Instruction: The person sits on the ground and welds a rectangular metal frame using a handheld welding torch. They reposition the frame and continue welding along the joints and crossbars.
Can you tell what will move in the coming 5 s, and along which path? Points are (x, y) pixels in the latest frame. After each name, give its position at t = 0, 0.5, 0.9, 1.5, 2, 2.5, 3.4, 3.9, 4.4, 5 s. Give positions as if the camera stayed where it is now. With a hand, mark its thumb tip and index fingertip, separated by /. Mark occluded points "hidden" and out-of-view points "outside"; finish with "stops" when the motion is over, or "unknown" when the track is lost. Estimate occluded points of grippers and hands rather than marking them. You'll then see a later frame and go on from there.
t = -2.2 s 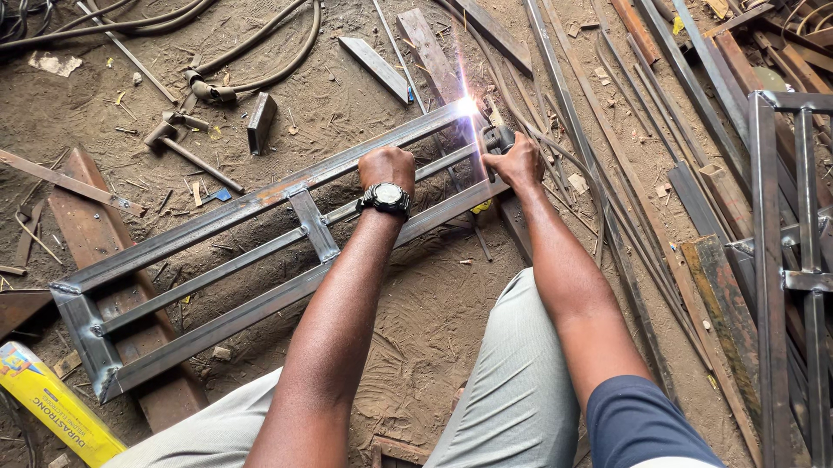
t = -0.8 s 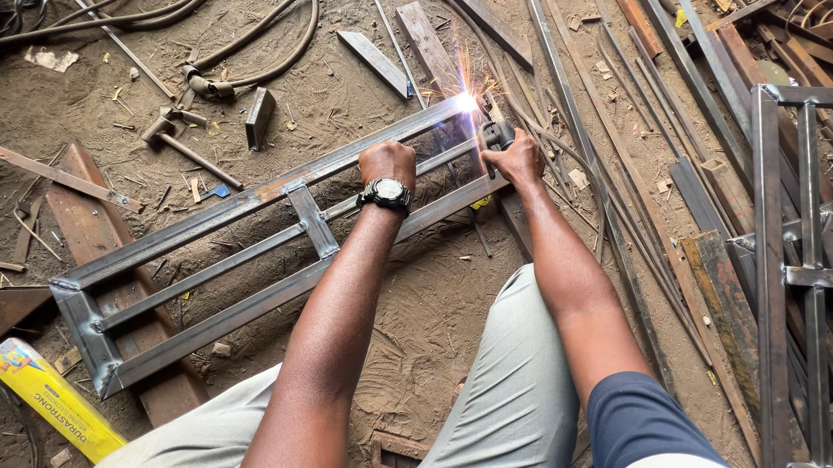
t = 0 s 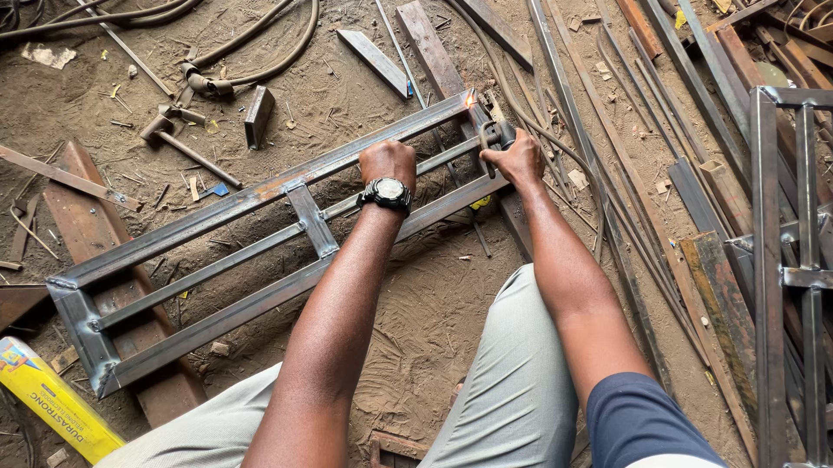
welding electrode holder with cable: (496, 131) (496, 133) (495, 134) (504, 141) (517, 174) (514, 166) stops
left hand: (396, 166)/(389, 168) (395, 162)/(396, 161) (397, 166)/(392, 168) (398, 158)/(391, 166) (413, 172)/(403, 181) (394, 171)/(388, 182) (420, 171)/(409, 177) (426, 177)/(413, 171) (428, 172)/(406, 178) (420, 176)/(402, 184)
right hand: (478, 152)/(511, 133) (475, 151)/(512, 133) (475, 153)/(519, 124) (488, 160)/(514, 151) (502, 193)/(531, 178) (496, 181)/(525, 172) (492, 185)/(527, 163) (490, 185)/(529, 163) (488, 187)/(528, 168) (487, 188)/(524, 172)

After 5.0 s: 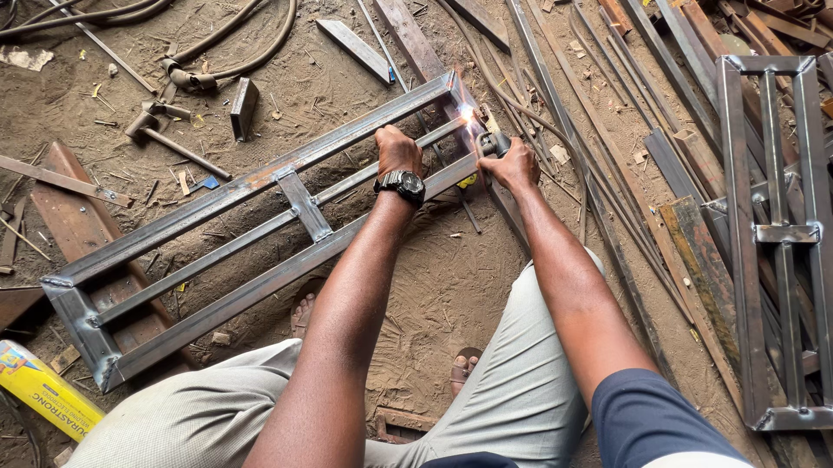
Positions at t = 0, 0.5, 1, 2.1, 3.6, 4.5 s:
welding electrode holder with cable: (493, 140) (497, 142) (496, 143) (495, 144) (525, 170) (522, 172)
left hand: (407, 150)/(391, 159) (408, 148)/(392, 155) (406, 146)/(390, 154) (404, 150)/(388, 159) (390, 145)/(381, 154) (396, 143)/(382, 149)
right hand: (473, 159)/(507, 143) (479, 156)/(505, 145) (478, 157)/(504, 149) (478, 158)/(502, 150) (508, 184)/(532, 179) (501, 186)/(527, 177)

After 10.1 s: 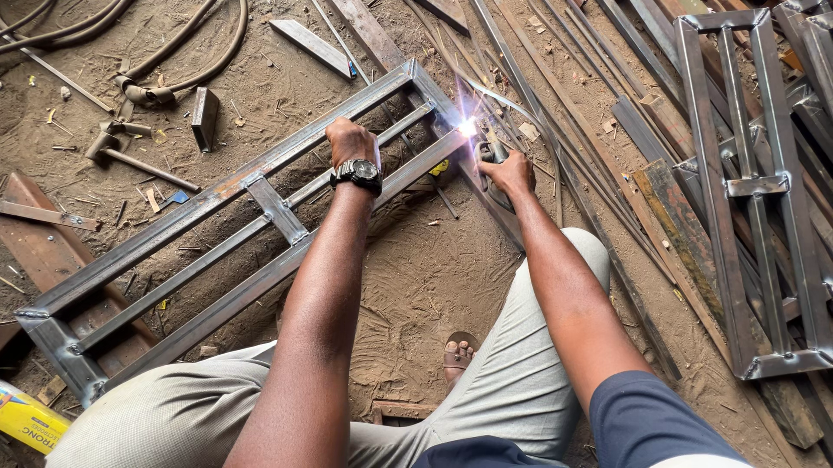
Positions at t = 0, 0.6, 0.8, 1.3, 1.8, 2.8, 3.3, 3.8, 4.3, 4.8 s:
welding electrode holder with cable: (493, 149) (496, 151) (500, 144) (493, 148) (493, 149) (497, 148) (499, 148) (500, 146) (521, 122) (624, 96)
right hand: (472, 161)/(496, 158) (472, 156)/(498, 157) (477, 154)/(501, 153) (472, 161)/(497, 157) (470, 164)/(497, 159) (472, 163)/(500, 156) (472, 163)/(501, 158) (478, 164)/(496, 161) (499, 130)/(518, 134) (572, 105)/(597, 103)

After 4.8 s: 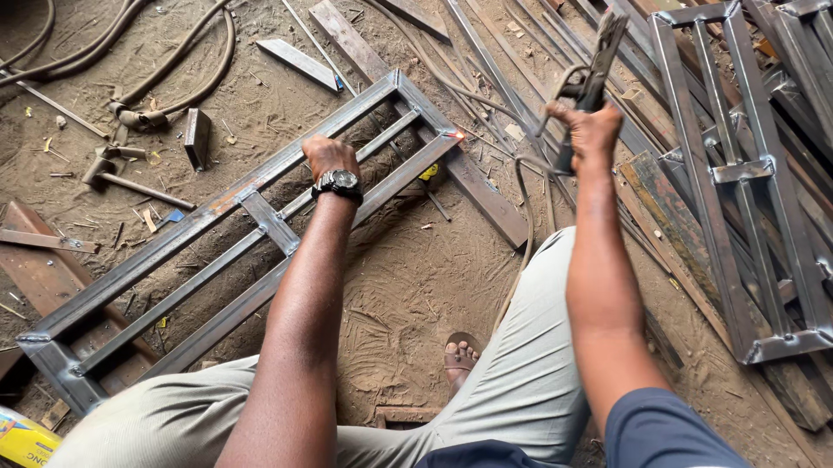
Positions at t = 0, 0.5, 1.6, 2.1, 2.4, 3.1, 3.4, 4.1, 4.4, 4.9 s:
rectangular steel tube frame: (269, 222) (271, 223) (271, 223) (271, 223) (269, 223) (250, 204) (235, 195) (244, 203) stops
welding electrode holder with cable: (592, 88) (579, 201) (555, 226) hidden hidden hidden (531, 239) (558, 263) (566, 252) (583, 256)
bunch of welding rods: hidden hidden (94, 189) (205, 317) (204, 322) (171, 278) (54, 226) (83, 264) (69, 266) (68, 262)
left hand: (342, 155)/(325, 166) (339, 193)/(323, 200) (116, 235)/(97, 228) (225, 340)/(188, 321) (197, 335)/(187, 321) (143, 320)/(132, 314) (52, 268)/(27, 267) (75, 282)/(56, 286) (82, 276)/(55, 267) (80, 275)/(57, 270)
right hand: (548, 102)/(572, 98) (571, 210)/(589, 191) (546, 218)/(580, 212) (354, 223)/(340, 196) (334, 214)/(328, 212) (329, 184)/(329, 186) (280, 114)/(270, 113) (542, 253)/(562, 243) (550, 266)/(567, 262) (560, 260)/(585, 242)

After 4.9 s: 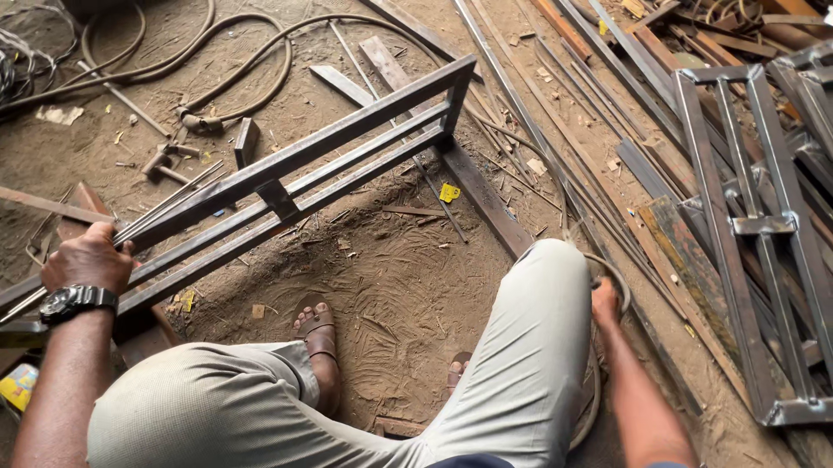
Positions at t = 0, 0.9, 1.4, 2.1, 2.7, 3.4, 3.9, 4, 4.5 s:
welding electrode holder with cable: (594, 283) (513, 77) (498, 82) stops
right hand: (571, 288)/(598, 273) (495, 102)/(527, 70) (480, 118)/(519, 66) (475, 121)/(517, 65) (475, 121)/(517, 65) (481, 117)/(522, 65) (480, 120)/(523, 70) stops

